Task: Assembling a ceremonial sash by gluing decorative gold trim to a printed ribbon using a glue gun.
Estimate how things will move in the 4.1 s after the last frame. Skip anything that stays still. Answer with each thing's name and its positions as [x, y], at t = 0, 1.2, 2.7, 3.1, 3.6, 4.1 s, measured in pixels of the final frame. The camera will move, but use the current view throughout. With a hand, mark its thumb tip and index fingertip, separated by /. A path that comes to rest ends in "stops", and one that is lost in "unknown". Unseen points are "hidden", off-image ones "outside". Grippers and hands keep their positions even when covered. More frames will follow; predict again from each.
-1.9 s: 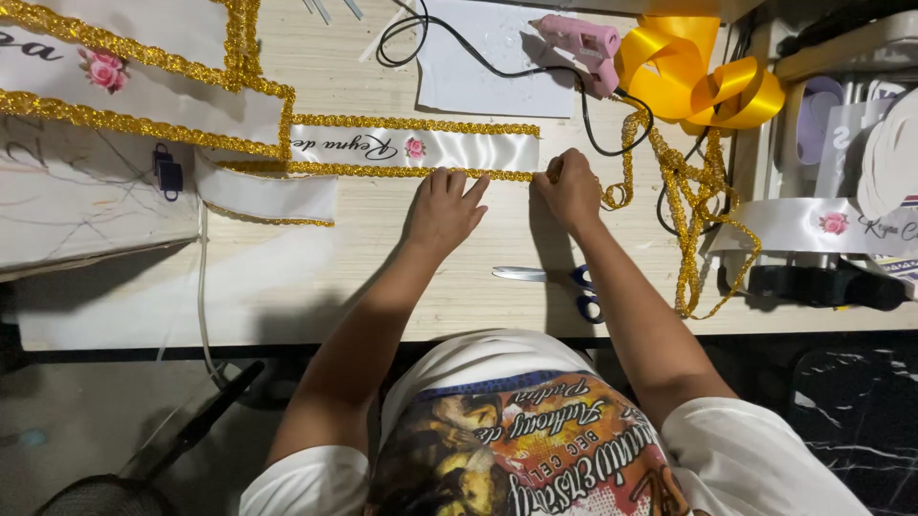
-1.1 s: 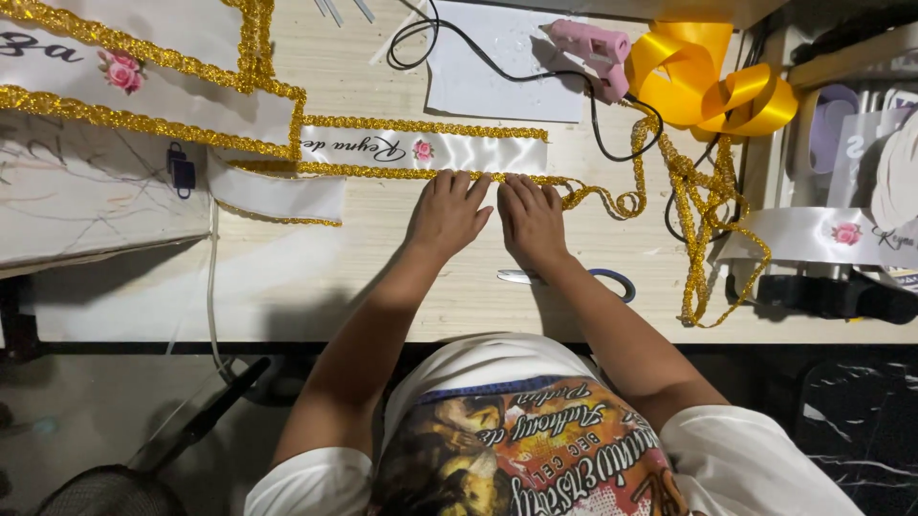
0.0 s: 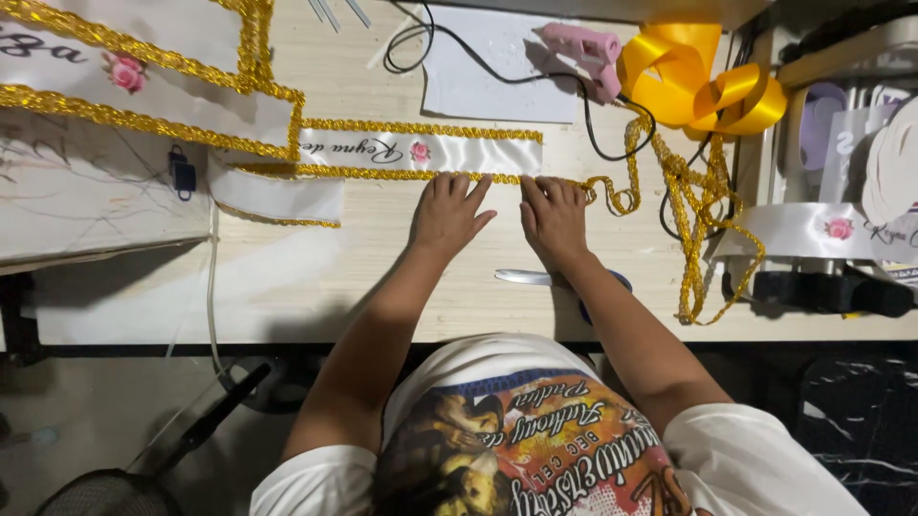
long strand of gold trim: [686, 205] [690, 203] [702, 203] stops
left hand: [493, 213]/[488, 174] [483, 212]/[477, 176] [472, 186]/[467, 177] [439, 176]/[436, 171] [417, 184]/[414, 175] [492, 209]/[490, 191]
right hand: [524, 204]/[526, 175] [494, 212]/[490, 185] [542, 195]/[543, 179] [548, 188]/[553, 173] [562, 185]/[557, 175] [565, 183]/[565, 166]

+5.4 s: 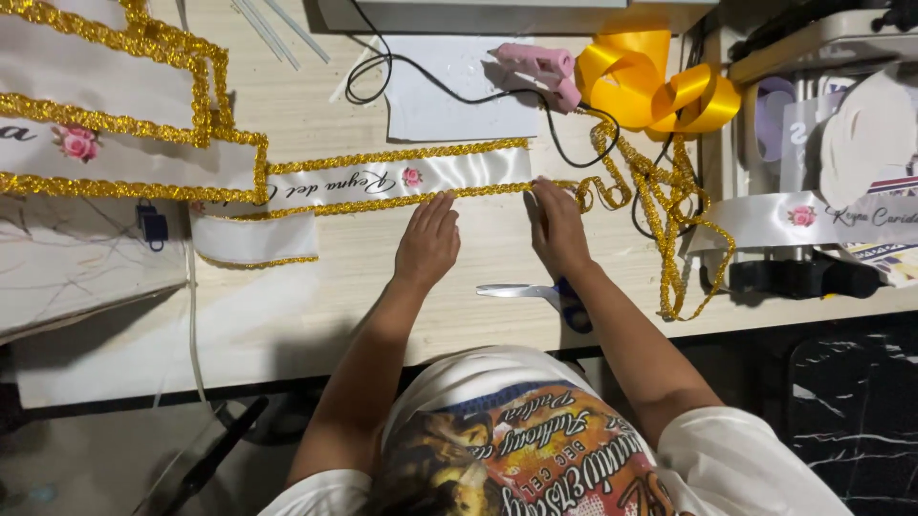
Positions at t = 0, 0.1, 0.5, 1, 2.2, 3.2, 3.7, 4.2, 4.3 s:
white printed satin sash ribbon: [323, 188] [323, 185] [330, 184] [343, 180] [345, 181] [342, 185] [346, 187] [345, 193] [345, 195]
long strand of gold trim: [663, 201] [661, 201] [671, 195] [669, 189] [675, 185] [665, 191] stops
blue-handled scissors: [545, 292] [545, 292] [545, 292] [545, 292] [571, 276] [549, 224] stops
left hand: [456, 226]/[454, 214] [452, 224]/[452, 210] [439, 208]/[435, 200] [534, 183]/[535, 189] [514, 150]/[515, 151] [519, 151]/[532, 142] [526, 157]/[535, 147] [530, 165]/[536, 156] [529, 167]/[533, 155]
right hand: [532, 214]/[531, 187] [534, 207]/[538, 180] [537, 187]/[539, 179] [570, 199]/[568, 182] [580, 311]/[585, 288] [558, 279]/[525, 255] [564, 279]/[532, 256] stops

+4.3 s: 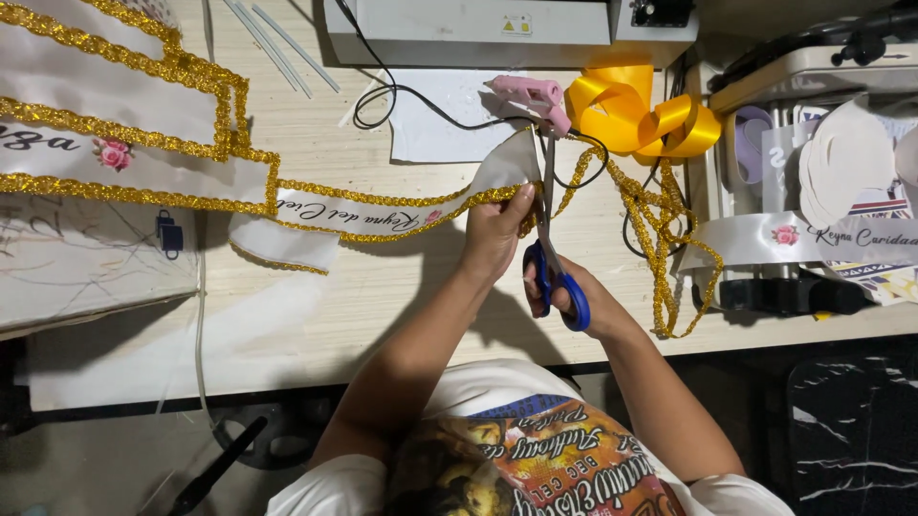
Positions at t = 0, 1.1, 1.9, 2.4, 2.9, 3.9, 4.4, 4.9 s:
white printed satin sash ribbon: [351, 216] [355, 214] [356, 207] [369, 208] [379, 207] [493, 241] [517, 232] [531, 241]
long strand of gold trim: [654, 215] [648, 211] [648, 211] [653, 205] [635, 195] [635, 195] [635, 195] [646, 209]
blue-handled scissors: [546, 245] [601, 228] [601, 286] [574, 309] stops
left hand: [526, 190]/[530, 180] [521, 199]/[524, 201] [502, 184]/[508, 192] [494, 188]/[496, 187] [570, 219]/[568, 211] [345, 238]/[346, 235] [363, 228]/[356, 223] [354, 249]/[335, 254]
right hand: [564, 298]/[529, 280] [567, 255]/[593, 254] [612, 322]/[629, 317] [576, 184]/[574, 175] [587, 222]/[583, 214] [707, 252]/[716, 263] [739, 218]/[763, 227] [554, 166]/[558, 158]

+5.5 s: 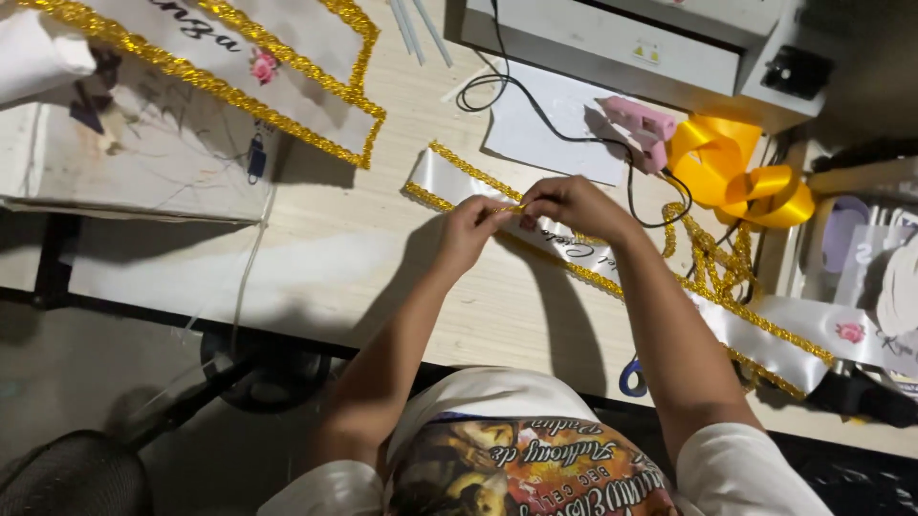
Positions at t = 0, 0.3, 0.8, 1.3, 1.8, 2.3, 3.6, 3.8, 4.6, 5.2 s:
white printed satin sash ribbon: [585, 258] [590, 257] [602, 263] [603, 255] [602, 253] [604, 253] [605, 253] [601, 254] [613, 259] [611, 250]
long strand of gold trim: [706, 261] [705, 250] [649, 235] [588, 227] [668, 207] [672, 208] [678, 208] [680, 211] [665, 236] [698, 223]
pink hot glue gun: [643, 126] [635, 116] [605, 105] [470, 130] [427, 149] [430, 150] [458, 119] [462, 125] [645, 123] [644, 103]
left hand: [507, 215]/[506, 210] [456, 231]/[449, 227] [461, 233]/[454, 224] [459, 234]/[455, 223] [459, 233]/[456, 223] [461, 235]/[459, 224] [461, 234]/[459, 225] [462, 233]/[459, 224] [467, 231]/[463, 226] [462, 219]/[463, 206]
right hand: [529, 212]/[523, 212] [642, 151]/[672, 147] [626, 132]/[634, 115] [501, 158]/[505, 155] [454, 173]/[467, 166] [456, 174]/[468, 164] [480, 141]/[487, 130] [484, 146]/[492, 131] [641, 146]/[648, 129] [517, 185]/[510, 175]

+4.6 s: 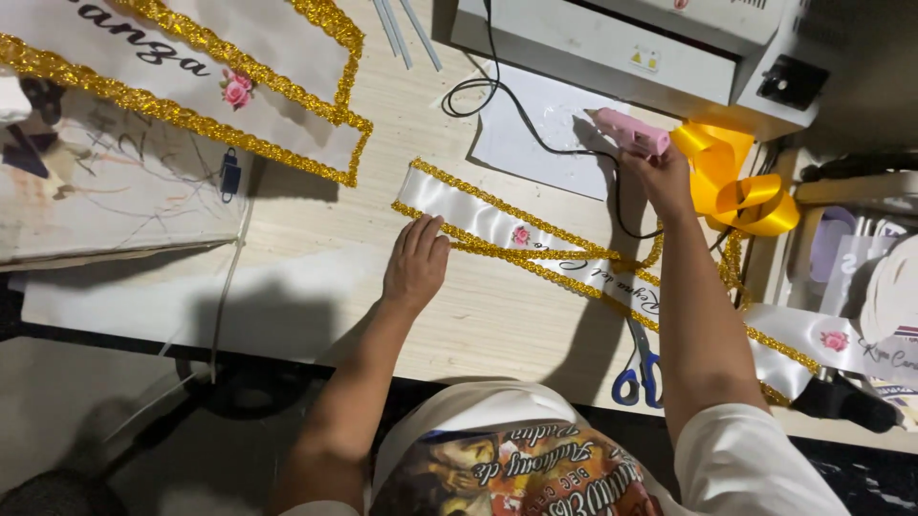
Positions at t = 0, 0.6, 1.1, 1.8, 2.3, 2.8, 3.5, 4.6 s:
white printed satin sash ribbon: [595, 272] [588, 264] [543, 242] [550, 238] [546, 235] [541, 233] [528, 234] [525, 237]
long strand of gold trim: [648, 258] [684, 249] [674, 239] [681, 230] [678, 226] [680, 227] [677, 231] [664, 235]
pink hot glue gun: [633, 135] [627, 113] stops
left hand: [446, 243]/[442, 239] [442, 232]/[443, 218] [402, 156]/[401, 153] [400, 185]/[396, 183] [401, 186]/[390, 186] [399, 187]/[393, 188] [393, 203]/[393, 188] [406, 217]/[396, 200]
right hand: [628, 156]/[636, 138] [500, 198]/[493, 186] [438, 161]/[432, 152] [419, 145]/[423, 139] [418, 147]/[424, 139] [420, 147]/[428, 135] [428, 145]/[429, 127] [422, 164]/[414, 152]

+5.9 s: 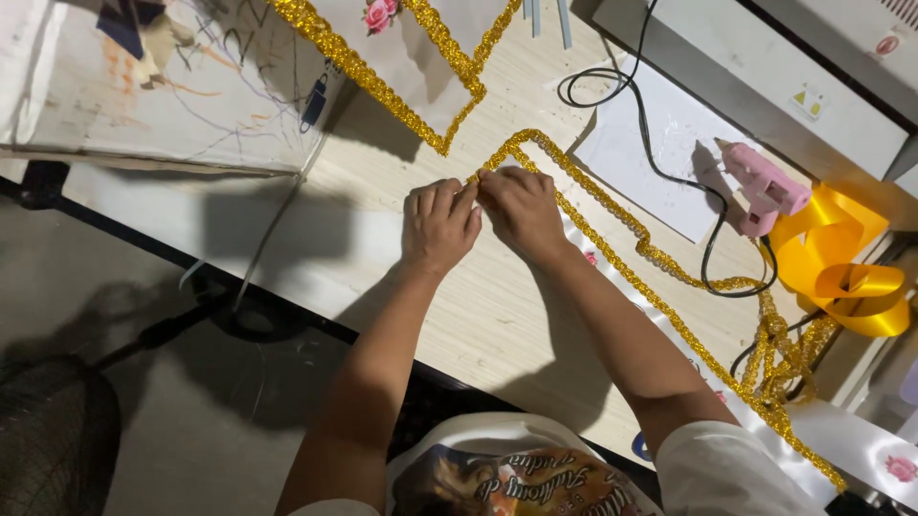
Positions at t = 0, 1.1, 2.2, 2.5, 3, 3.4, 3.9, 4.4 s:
white printed satin sash ribbon: [634, 294] [646, 323] [649, 327] [653, 325] stops
long strand of gold trim: [775, 338] [779, 346] [780, 358] [791, 350] [789, 358] stops
right hand: [482, 199]/[482, 181] [516, 168]/[528, 136] [533, 178]/[522, 156] [478, 217]/[479, 181] [497, 199]/[498, 163] [529, 182]/[518, 141] [542, 148]/[533, 130] [542, 171]/[517, 151]

